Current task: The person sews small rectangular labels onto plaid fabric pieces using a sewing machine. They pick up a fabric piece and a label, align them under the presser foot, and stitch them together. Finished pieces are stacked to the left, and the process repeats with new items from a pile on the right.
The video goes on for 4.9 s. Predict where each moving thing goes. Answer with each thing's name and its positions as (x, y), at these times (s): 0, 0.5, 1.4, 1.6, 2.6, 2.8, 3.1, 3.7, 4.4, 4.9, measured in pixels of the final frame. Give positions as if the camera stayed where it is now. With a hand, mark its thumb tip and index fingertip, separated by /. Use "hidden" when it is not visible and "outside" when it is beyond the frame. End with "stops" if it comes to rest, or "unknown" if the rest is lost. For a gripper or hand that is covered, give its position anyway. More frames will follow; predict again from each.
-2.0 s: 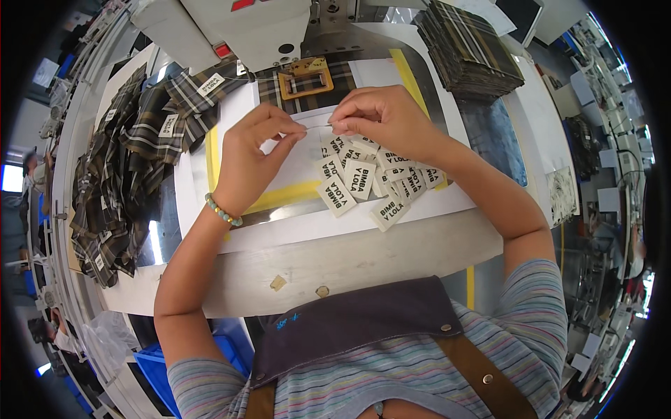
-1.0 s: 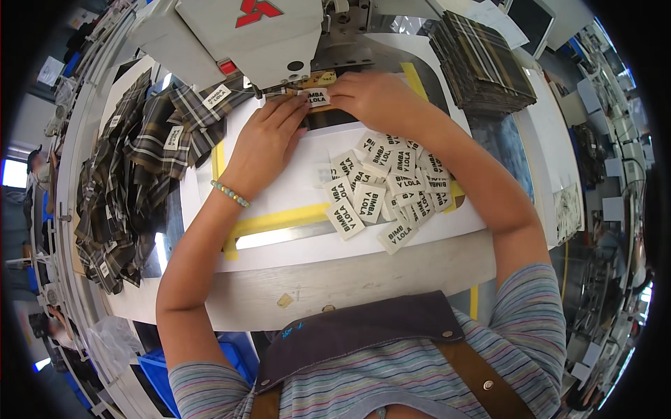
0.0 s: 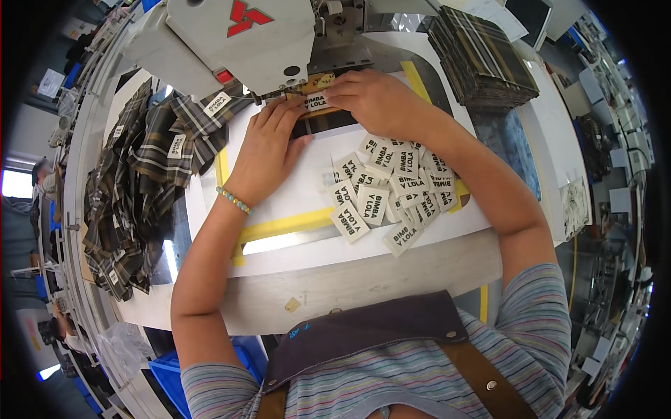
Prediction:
cream BIMBA Y LOLA label: (316, 102) (317, 102) (309, 104) (310, 104) (312, 104) (312, 104) (311, 94) (314, 91) (297, 104) (298, 105)
plaid fabric piece: (318, 117) (319, 118) (307, 122) (306, 123) (305, 124) (304, 124) (295, 111) (315, 105) (309, 117) (308, 118)
left hand: (306, 138)/(304, 108) (305, 136)/(303, 105) (281, 126)/(288, 102) (279, 128)/(284, 103) (281, 131)/(284, 107) (279, 134)/(284, 110) (264, 148)/(267, 121) (269, 147)/(273, 123) (287, 139)/(295, 110) (288, 140)/(297, 110)
right hand: (352, 108)/(331, 101) (350, 96)/(325, 87) (327, 124)/(309, 111) (327, 121)/(311, 109) (325, 120)/(312, 108) (321, 119)/(310, 108) (320, 109)/(307, 101) (394, 70)/(384, 58) (390, 78)/(381, 71) (387, 81)/(384, 78)

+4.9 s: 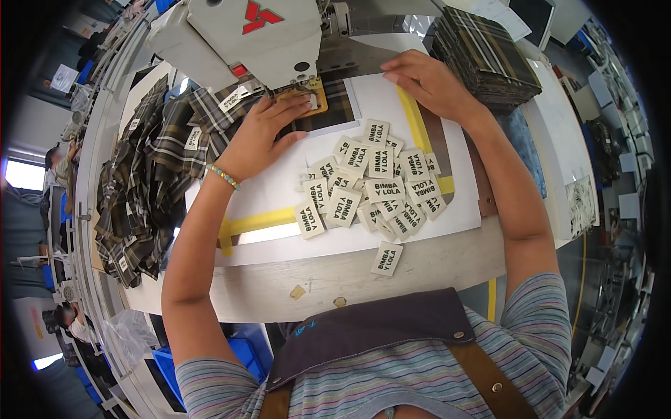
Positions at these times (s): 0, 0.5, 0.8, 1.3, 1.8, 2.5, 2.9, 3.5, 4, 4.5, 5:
plaid fabric piece: (318, 114) (314, 106) (304, 110) (302, 108) (318, 105) (224, 119) (230, 126) stops
pile of cream labels: (372, 183) (372, 183) (372, 183) (372, 183) (372, 183) (372, 183) (372, 183) (372, 183) (392, 165) (378, 188) (378, 188)
heap of labelled plaid pieces: (151, 176) (151, 176) (151, 176) (151, 176) (151, 176) (146, 162) (144, 161) (146, 177) stops
left hand: (298, 134)/(307, 107) (293, 120)/(302, 99) (265, 116)/(266, 99) (271, 126)/(264, 104) (290, 118)/(282, 114) (184, 154)/(184, 146) (162, 161)/(164, 147) (328, 227)/(324, 155) (399, 209)/(401, 151) (300, 181)/(304, 156) (327, 162)/(327, 144)
right hand: (392, 79)/(390, 77) (392, 82)/(390, 81) (383, 86)/(371, 67) (356, 107)/(343, 92) (367, 110)/(367, 98) (412, 174)/(399, 157) (398, 266)/(402, 261) (411, 224)/(403, 173) (402, 207)/(388, 130) (405, 144)/(390, 110) (360, 150)/(350, 142)

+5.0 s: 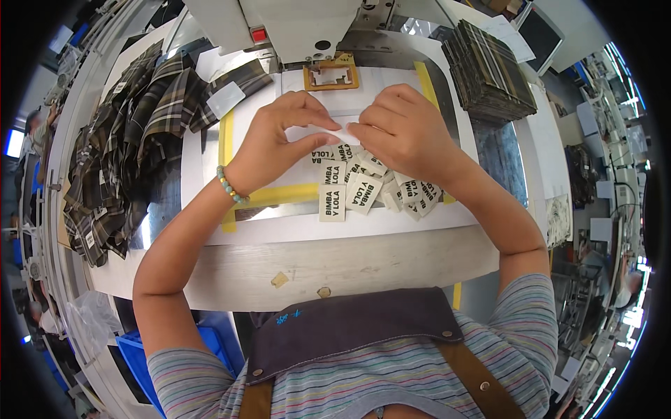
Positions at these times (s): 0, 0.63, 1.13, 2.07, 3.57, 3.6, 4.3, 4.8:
single white backing square: (338, 134) (333, 99) (332, 87) (332, 83) (329, 78) stops
clear plastic bag: (94, 318) (94, 318) (94, 318) (94, 318) (94, 318) (94, 318) (97, 301) (106, 309)
left hand: (329, 145)/(333, 127) (303, 118)/(301, 104) (310, 126)/(308, 98) (330, 128)/(323, 84) (175, 299)/(169, 300) (185, 291)/(178, 292) (86, 306)/(86, 304) (106, 300)/(108, 301)
right hand: (365, 138)/(359, 129) (382, 126)/(378, 102) (355, 125)/(356, 93) (340, 131)/(349, 90) (401, 56)/(388, 50) (401, 57)/(387, 49) (411, 58)/(404, 46) (419, 64)/(415, 55)

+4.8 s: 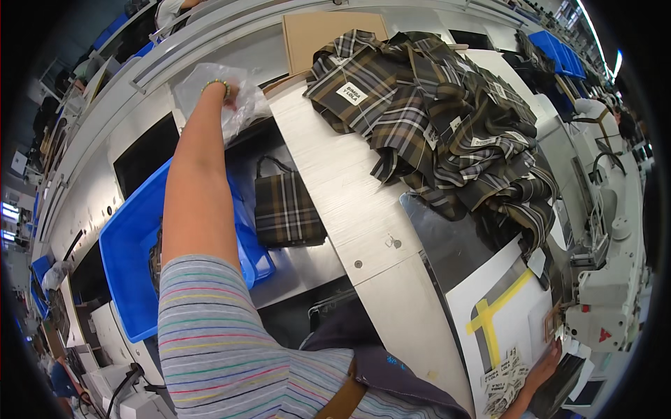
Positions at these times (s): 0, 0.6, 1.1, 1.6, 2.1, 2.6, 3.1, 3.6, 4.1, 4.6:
stack of white backing squares: hidden hidden hidden (244, 107) (499, 317) (545, 350) (541, 353) (534, 353) (539, 348) (540, 353)
clear plastic bag: (222, 100) (207, 102) (232, 106) (235, 110) (242, 125) stops
left hand: (237, 100)/(235, 102) (256, 84)/(253, 79) (243, 93)/(238, 84) (224, 108)/(225, 101) (476, 291)/(481, 273) (534, 327)/(537, 315) (525, 342)/(542, 313) (536, 322)/(534, 327) (533, 325)/(538, 314) (530, 335)/(534, 323)
right hand: (555, 351)/(558, 342) (547, 352)/(548, 344) (544, 352)/(547, 345) (546, 351)/(550, 343) (544, 364)/(548, 352) (540, 344)/(536, 332) (525, 343)/(539, 328) (534, 349)/(548, 335) (531, 343)/(540, 322) (542, 346)/(553, 323)

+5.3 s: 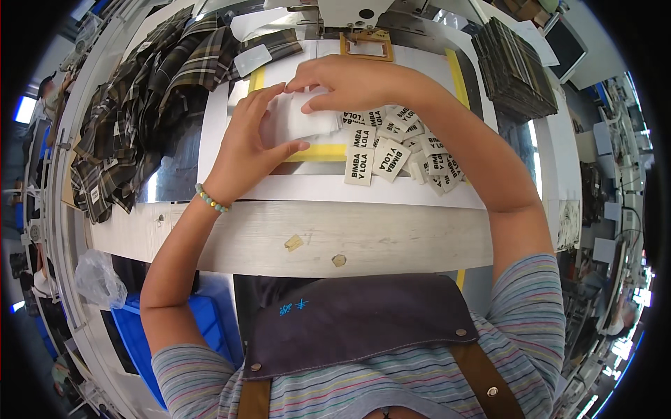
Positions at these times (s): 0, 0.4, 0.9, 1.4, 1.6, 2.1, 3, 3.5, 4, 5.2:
plaid fabric piece: hidden hidden hidden hidden hidden (526, 56) (523, 54) (513, 39) (457, 58) (366, 55)
pile of cream labels: (401, 149) (401, 149) (418, 136) (427, 130) (407, 129) (414, 135) stops
stack of white backing squares: (302, 117) (325, 116) stops
left hand: (302, 146)/(284, 89) (326, 167)/(329, 92) (411, 179)/(411, 104) (412, 163)/(420, 97) (341, 152)/(345, 86) (346, 147)/(353, 94) (338, 120)/(350, 89) (389, 115)/(412, 91) (417, 85)/(427, 78) (296, 97)/(321, 76)
right hand: (307, 105)/(292, 91) (392, 183)/(386, 107) (420, 173)/(435, 98) (438, 167)/(444, 87) (426, 176)/(426, 98) (458, 151)/(452, 92) (526, 85)/(521, 77) (491, 54)/(488, 44) (456, 96)/(453, 83) (419, 96)/(408, 77)

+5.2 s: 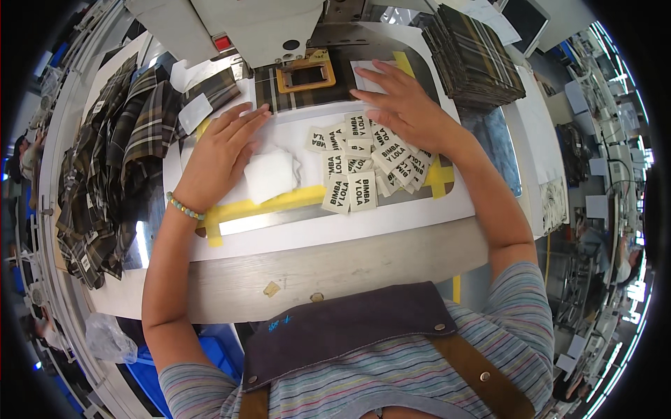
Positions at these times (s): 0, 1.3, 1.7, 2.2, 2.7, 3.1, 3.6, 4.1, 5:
cream BIMBA Y LOLA label: hidden hidden hidden hidden (359, 125) (330, 108) (327, 115) (317, 107) (316, 79)
left hand: (245, 142)/(265, 116) (238, 148)/(263, 117) (234, 148)/(261, 121) (238, 144)/(259, 122) (248, 140)/(264, 124) (318, 121)/(321, 104) (300, 111)/(308, 103) (298, 105)/(300, 104) (281, 105)/(279, 92)
right hand: (370, 113)/(357, 94) (371, 130)/(351, 103) (369, 128)/(353, 103) (541, 382)/(547, 373) (368, 141)/(368, 132) (348, 109)/(346, 106) (319, 103)/(306, 111) (322, 103)/(318, 96) (327, 68)/(327, 68)

